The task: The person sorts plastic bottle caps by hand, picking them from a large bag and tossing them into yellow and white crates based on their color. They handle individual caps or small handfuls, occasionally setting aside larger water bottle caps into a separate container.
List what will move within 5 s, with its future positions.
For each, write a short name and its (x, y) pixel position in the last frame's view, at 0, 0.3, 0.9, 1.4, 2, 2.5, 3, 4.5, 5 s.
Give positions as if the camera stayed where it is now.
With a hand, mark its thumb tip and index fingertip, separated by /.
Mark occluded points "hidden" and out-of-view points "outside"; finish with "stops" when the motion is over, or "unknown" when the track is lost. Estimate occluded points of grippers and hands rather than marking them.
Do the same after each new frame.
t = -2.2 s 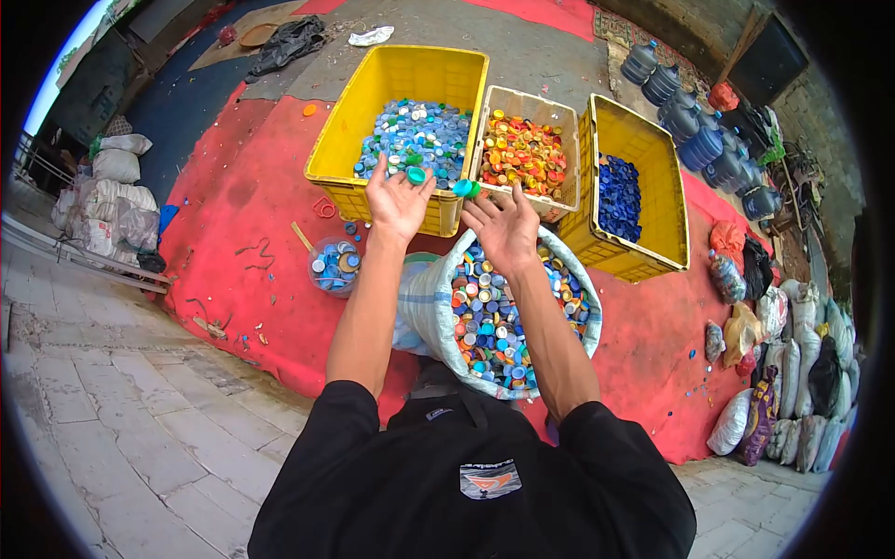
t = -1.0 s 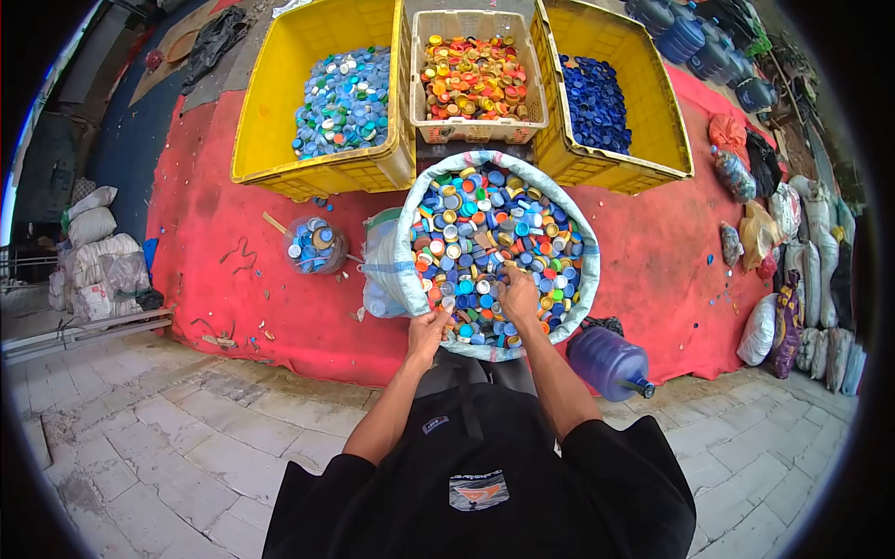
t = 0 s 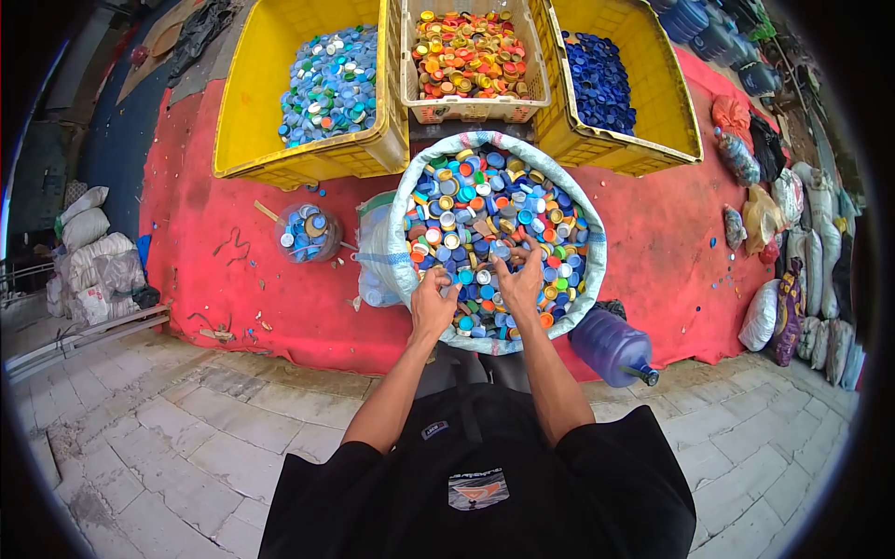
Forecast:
handful of dark blue bottle caps: hidden hidden hidden (467, 290) (462, 288) (437, 291) (416, 298) hidden hidden
handful of dark blue bottle caps: (515, 261) (538, 290) (541, 292) (510, 290) (497, 295) (505, 280) hidden (545, 284) (549, 289)
left hand: (458, 286)/(443, 273) (464, 269)/(458, 242) (465, 260)/(461, 228) (486, 278)/(474, 262) (477, 289)/(471, 274) (438, 284)/(437, 273) (418, 286)/(421, 276) (484, 252)/(480, 235) (477, 244)/(474, 234)
right hand: (495, 260)/(528, 236) (546, 281)/(544, 265) (560, 280)/(540, 282) (490, 295)/(494, 267) (482, 296)/(485, 283) (492, 281)/(502, 273) (474, 251)/(481, 226) (549, 280)/(542, 259) (552, 285)/(548, 266)

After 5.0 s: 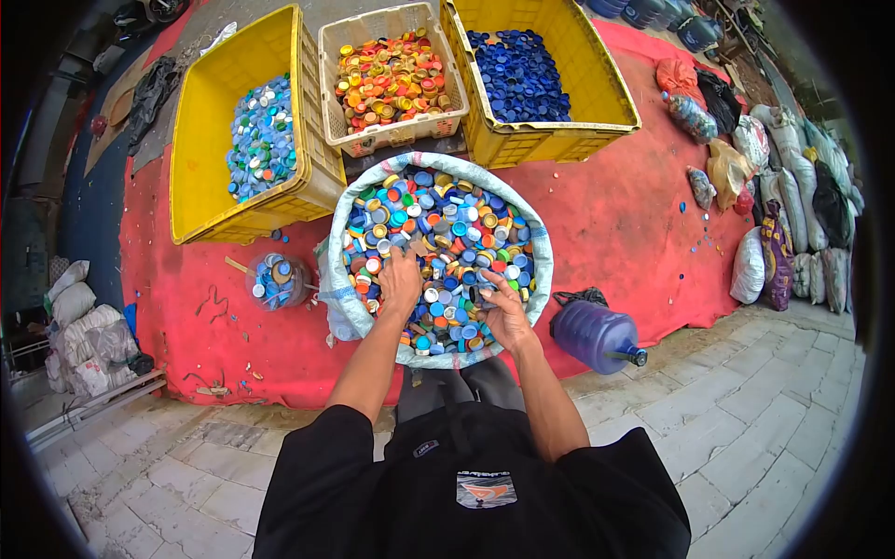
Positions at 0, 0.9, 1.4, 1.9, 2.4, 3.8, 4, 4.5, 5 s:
handful of dark blue bottle caps: hidden (416, 309) (431, 326) (434, 331) (423, 321) hidden hidden hidden hidden
left hand: (414, 264)/(410, 256) (412, 298)/(430, 285) (441, 298)/(455, 300) (449, 304)/(457, 304) (431, 290)/(441, 294) (419, 192)/(422, 206) (409, 282)/(401, 282) (398, 332)/(398, 327) (400, 344)/(387, 330)
right hand: (486, 291)/(483, 273) (468, 297)/(478, 269) (458, 315)/(473, 271) (462, 308)/(474, 273) (489, 287)/(495, 267) (558, 236)/(560, 231) (503, 302)/(523, 279) (477, 296)/(482, 282) (442, 293)/(464, 264)

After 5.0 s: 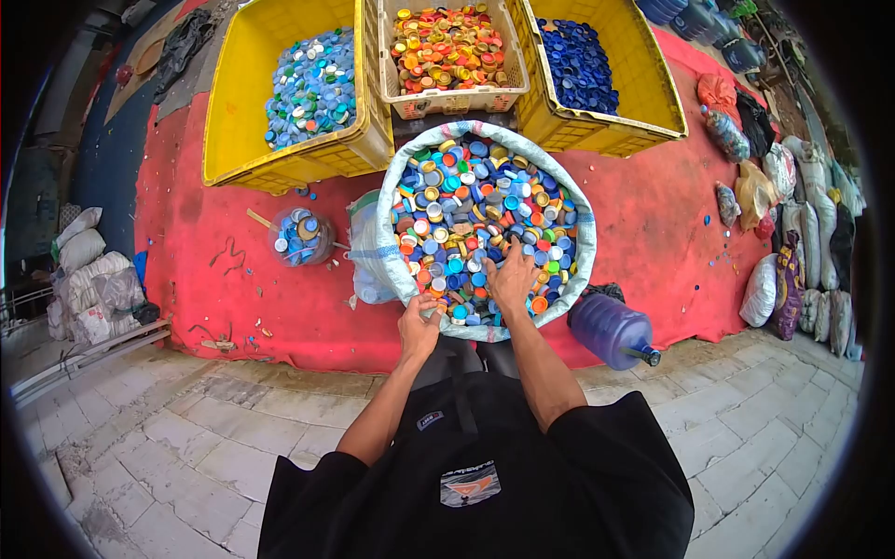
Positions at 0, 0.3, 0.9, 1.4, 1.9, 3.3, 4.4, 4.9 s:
handful of dark blue bottle caps: hidden (509, 253) (537, 290) (531, 267) (514, 250) (541, 298) hidden hidden
left hand: (442, 310)/(429, 295) (442, 302)/(432, 281) (455, 292)/(457, 260) (437, 275)/(449, 263) (421, 270)/(433, 277) (472, 218)/(450, 210) (454, 253)/(433, 241) (433, 263)/(436, 253)
right hand: (489, 263)/(515, 237) (491, 264)/(521, 239) (549, 293)/(547, 263) (515, 269)/(533, 255) (510, 260)/(527, 229) (559, 299)/(537, 281) (490, 231)/(496, 225) (478, 210)/(487, 208)

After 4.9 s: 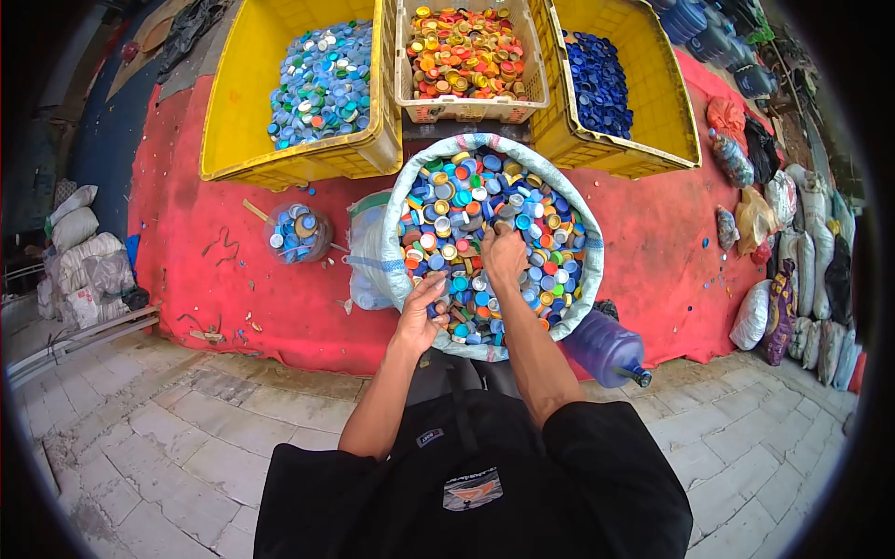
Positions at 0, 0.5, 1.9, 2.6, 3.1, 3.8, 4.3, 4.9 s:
handful of dark blue bottle caps: (434, 309) (432, 299) (518, 305) (686, 45) hidden hidden hidden hidden
left hand: (441, 284)/(444, 273) (434, 276)/(445, 270) (509, 283)/(526, 283) (667, 65)/(622, 81) (439, 312)/(454, 316) (427, 334)/(435, 334) (428, 333)/(434, 331) (475, 276)/(466, 258)
right hand: (490, 229)/(498, 227) (491, 237)/(493, 239) (575, 322)/(571, 292) (735, 178)/(706, 151) (540, 325)/(542, 345) (485, 269)/(487, 243) (476, 259)/(475, 230) (537, 296)/(530, 275)

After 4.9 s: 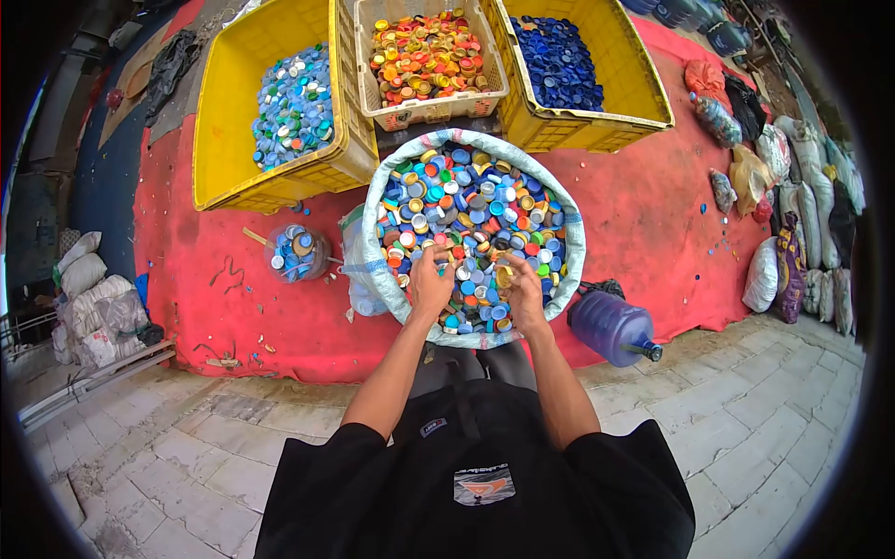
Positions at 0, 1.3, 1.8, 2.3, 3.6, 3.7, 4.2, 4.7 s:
gold bottle caps: hidden (425, 291) (427, 303) (453, 295) (499, 281) (490, 289) (465, 303) (438, 318)
gold bottle caps: (503, 275) hidden (485, 249) (520, 282) hidden hidden hidden (500, 291)
left hand: (452, 265)/(441, 249) (411, 272)/(421, 273) (430, 287)/(431, 279) (462, 280)/(462, 271) (501, 244)/(506, 230) (490, 256)/(490, 236) (465, 300)/(473, 277) (439, 289)/(443, 276)
right hand: (514, 275)/(506, 256) (478, 252)/(491, 241) (480, 253)/(489, 244) (533, 277)/(518, 262) (531, 273)/(527, 265) (509, 269)/(507, 255) (470, 291)/(467, 294) (487, 285)/(485, 274)

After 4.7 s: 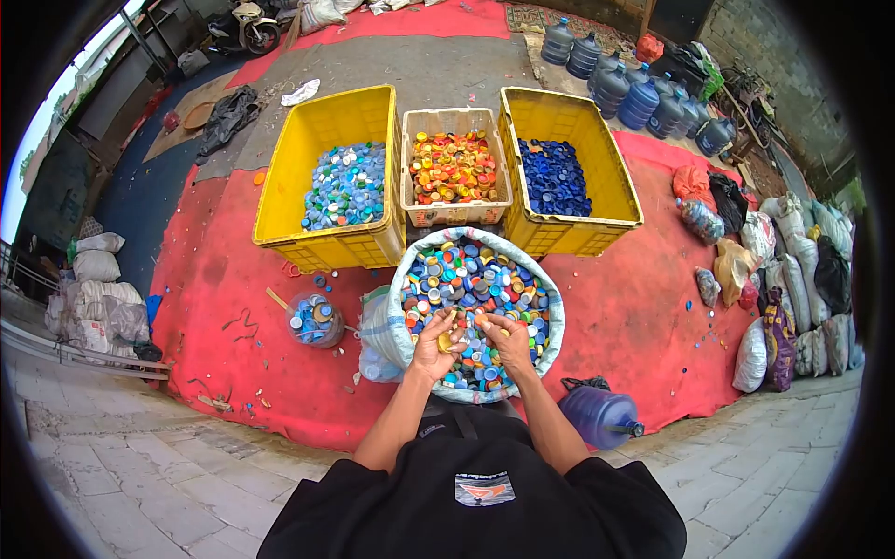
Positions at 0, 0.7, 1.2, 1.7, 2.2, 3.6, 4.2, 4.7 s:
gold bottle caps: (446, 341) (444, 358) (453, 207) hidden hidden hidden hidden hidden
gold bottle caps: (492, 331) (498, 353) (483, 218) hidden hidden hidden hidden hidden
orange bottle caps: hidden hidden hidden hidden hidden hidden (419, 331) (434, 356)
orange bottle caps: hidden hidden hidden hidden hidden (481, 348) (497, 338) (483, 315)
left hand: (450, 319)/(453, 310) (446, 335)/(456, 333) (418, 182)/(452, 190) (408, 301)/(424, 308) (438, 364)/(448, 372) (419, 327)/(404, 306) (434, 327)/(423, 320) (437, 340)/(439, 345)
right hand: (483, 323)/(482, 320) (503, 349)/(491, 332) (510, 218)/(493, 207) (496, 321)/(491, 324) (465, 338)/(471, 337) (484, 346)/(481, 339) (485, 337)/(492, 334) (484, 319)/(490, 299)

